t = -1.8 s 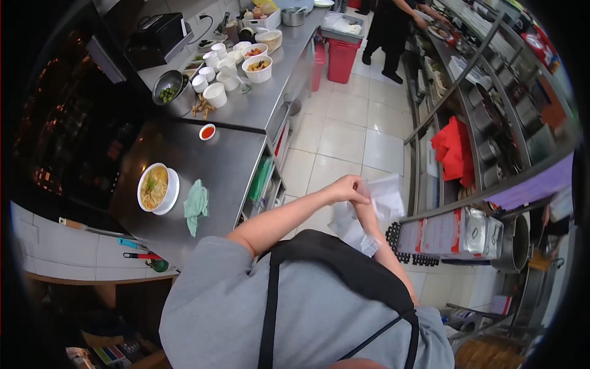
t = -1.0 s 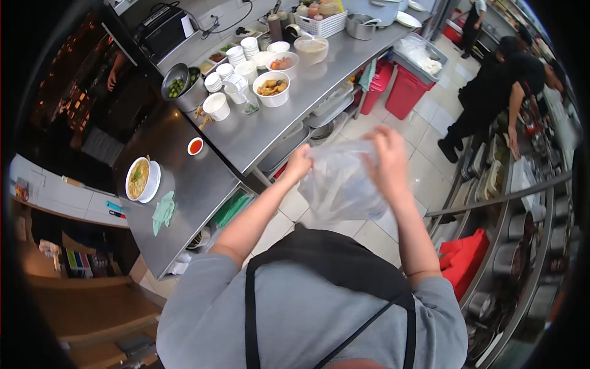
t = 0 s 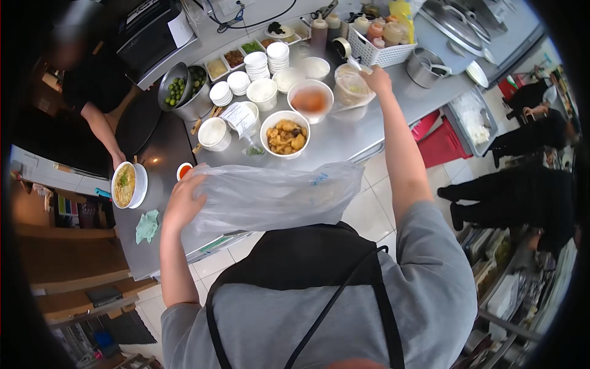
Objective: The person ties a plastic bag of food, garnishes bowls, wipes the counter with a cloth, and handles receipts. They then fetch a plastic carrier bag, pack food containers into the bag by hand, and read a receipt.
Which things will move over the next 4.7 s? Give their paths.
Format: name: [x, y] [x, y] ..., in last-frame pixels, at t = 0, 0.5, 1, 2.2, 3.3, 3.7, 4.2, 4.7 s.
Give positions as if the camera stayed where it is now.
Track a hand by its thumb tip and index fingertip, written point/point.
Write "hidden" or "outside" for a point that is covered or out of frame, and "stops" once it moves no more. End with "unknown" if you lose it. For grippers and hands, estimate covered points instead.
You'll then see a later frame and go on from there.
translucent plastic carrier bag: [272, 196] [280, 188] [331, 154] [154, 255] [164, 240] stops
tied plastic bag of soup: [353, 86] [356, 74] [217, 177] [171, 213] stops
white tub of orange-red food: [311, 100] [311, 100] [311, 100] [311, 100] [311, 100] [309, 103] [339, 106] [340, 112]
clear round plastic lid: hidden hidden hidden hidden hidden [333, 78] [341, 101] [341, 107]
left hand: [201, 198]/[206, 177] [205, 197]/[213, 173] [192, 192]/[195, 173] [120, 289]/[107, 284] [252, 140]/[239, 131] [284, 82]/[279, 88] [323, 95]/[321, 93] [330, 87]/[329, 95]
right hand: [355, 76]/[364, 73] [361, 59]/[365, 61] [235, 143]/[237, 141] [154, 221]/[145, 211] unknown

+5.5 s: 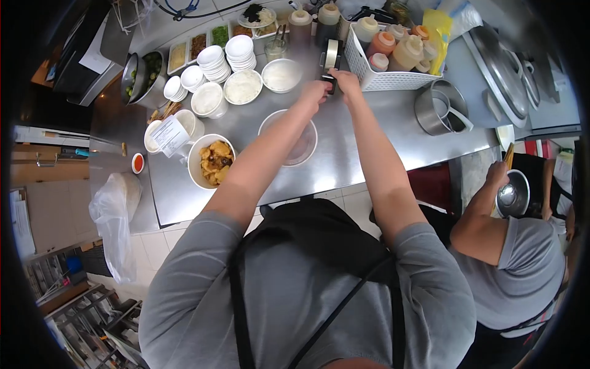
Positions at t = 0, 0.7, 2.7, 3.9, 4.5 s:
left hand: [328, 84]/[332, 85] [312, 80]/[306, 77] [134, 143]/[138, 128] [55, 144]/[84, 91] [186, 183]/[184, 174]
right hand: [330, 70]/[329, 74] [326, 179]/[327, 176] unknown

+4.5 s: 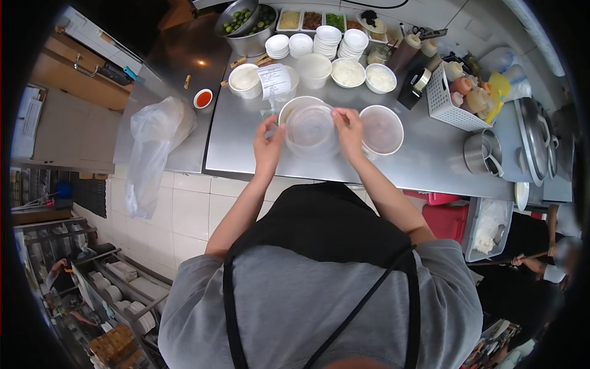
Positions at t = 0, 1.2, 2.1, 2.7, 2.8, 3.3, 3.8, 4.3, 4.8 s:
translucent plastic carrier bag: [152, 148] [152, 148] [152, 148] [152, 148] [152, 148] [152, 148] [152, 148] [133, 178] [132, 144]
white tub of yellow-brown food: [302, 120] [318, 127] [322, 126] [322, 126] [322, 126] [317, 137] [313, 147] [117, 157] [148, 147]
clear round plastic lid: [312, 130] [319, 124] [322, 125] [322, 125] [322, 125] [318, 135] [312, 146] [116, 154] [147, 146]
left hand: [287, 127]/[283, 119] [307, 100]/[302, 102] [415, 99]/[412, 100] [309, 92]/[310, 81] [307, 103]/[308, 94] [304, 119]/[306, 116] [163, 182]/[139, 176] [104, 182]/[104, 178] [74, 154]/[74, 144]
right hand: [333, 117]/[333, 112] [347, 88]/[350, 85] [399, 167]/[399, 166] [335, 170]/[338, 175] [332, 169]/[337, 173] [338, 154]/[339, 146] [336, 151]/[329, 145] [132, 144]/[130, 144] [152, 132]/[152, 129]

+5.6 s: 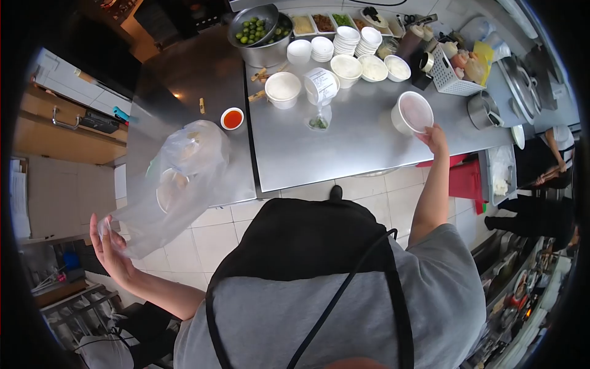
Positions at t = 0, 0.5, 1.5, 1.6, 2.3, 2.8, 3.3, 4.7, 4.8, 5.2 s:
translucent plastic carrier bag: [180, 184] [173, 193] [155, 191] [165, 194] [165, 194] [165, 194] [165, 194] [164, 203] [166, 203] [169, 195]
white tub of orange-red food: [412, 113] [294, 80] [155, 190] stops
clear round plastic lid: [417, 112] [328, 70] [153, 189] stops
lidded white rice cup: [346, 70] [346, 70] [346, 70] [346, 70] [346, 70] [346, 70] [346, 70] [353, 64] [352, 66] [291, 100]
left hand: [104, 229]/[94, 214] [115, 245]/[101, 229] [93, 241]/[79, 231] [92, 247]/[78, 241] [313, 96]/[312, 97] [313, 97]/[315, 95] [305, 96]/[311, 97] [192, 191]/[170, 192] [191, 183]/[169, 186] [177, 133]/[183, 134]
right hand: [426, 126]/[426, 122] [347, 89]/[335, 65] [223, 167]/[214, 157] [287, 104]/[280, 95] [337, 92]/[337, 94] [336, 93]/[336, 94] [336, 92]/[336, 94] [364, 52]/[364, 51] [364, 53]/[362, 50] [311, 76]/[302, 70]

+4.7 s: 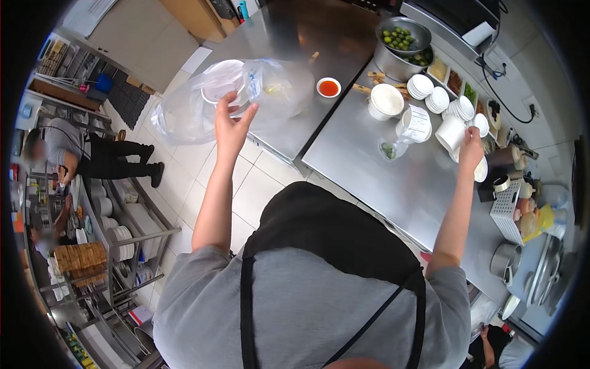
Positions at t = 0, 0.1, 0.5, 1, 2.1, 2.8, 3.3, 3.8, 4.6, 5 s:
translucent plastic carrier bag: [221, 100] [223, 101] [233, 97] [253, 86] [261, 83] [220, 84] [233, 80] [243, 91] [246, 98] [244, 86]
lidded white rice cup: [452, 133] [450, 134] [392, 113] [261, 57] [274, 64] stops
lidded white rice cup: [414, 125] [414, 125] [414, 125] [414, 125] [419, 125] [205, 71] stops
lidded white rice cup: [385, 101] [385, 101] [385, 101] [385, 101] [385, 101] [385, 101] [385, 102] [387, 70] [227, 72] [260, 49]
left hand: [257, 108]/[239, 94] [261, 102]/[242, 89] [288, 57]/[290, 62] [318, 21]/[324, 23] [225, 106]/[224, 64] [155, 58]/[155, 30] [204, 85]/[206, 81] [264, 79]/[268, 67] [249, 28]/[262, 39] [251, 22]/[256, 14]
right hand: [467, 132]/[468, 131] [467, 133]/[467, 128] [425, 109]/[422, 98] [269, 73]/[265, 68] [432, 131]/[430, 132] [223, 60]/[226, 61] [402, 88]/[401, 88] [409, 60]/[405, 56] [245, 52]/[240, 50] [275, 31]/[275, 32]

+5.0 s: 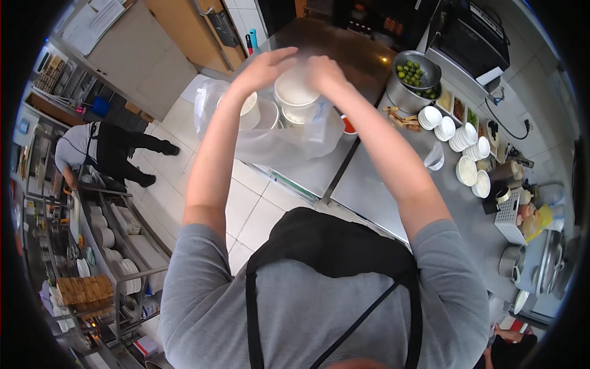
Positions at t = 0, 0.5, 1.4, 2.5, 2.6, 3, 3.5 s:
paper receipt with small garnish packet: [434, 157] [434, 157] [436, 170] [290, 158] [296, 159] [306, 165] [304, 172]
left hand: [297, 63]/[295, 53] [309, 98]/[309, 77] [275, 153]/[275, 134] [298, 173]/[290, 156] [310, 175]/[305, 159] [300, 172]/[304, 168] [284, 187]/[286, 182]
right hand: [314, 72]/[313, 73] [317, 106]/[322, 78] [428, 163]/[428, 158] [295, 161]/[287, 144] [296, 156]/[289, 144] [321, 157]/[326, 146] [316, 181]/[321, 155]

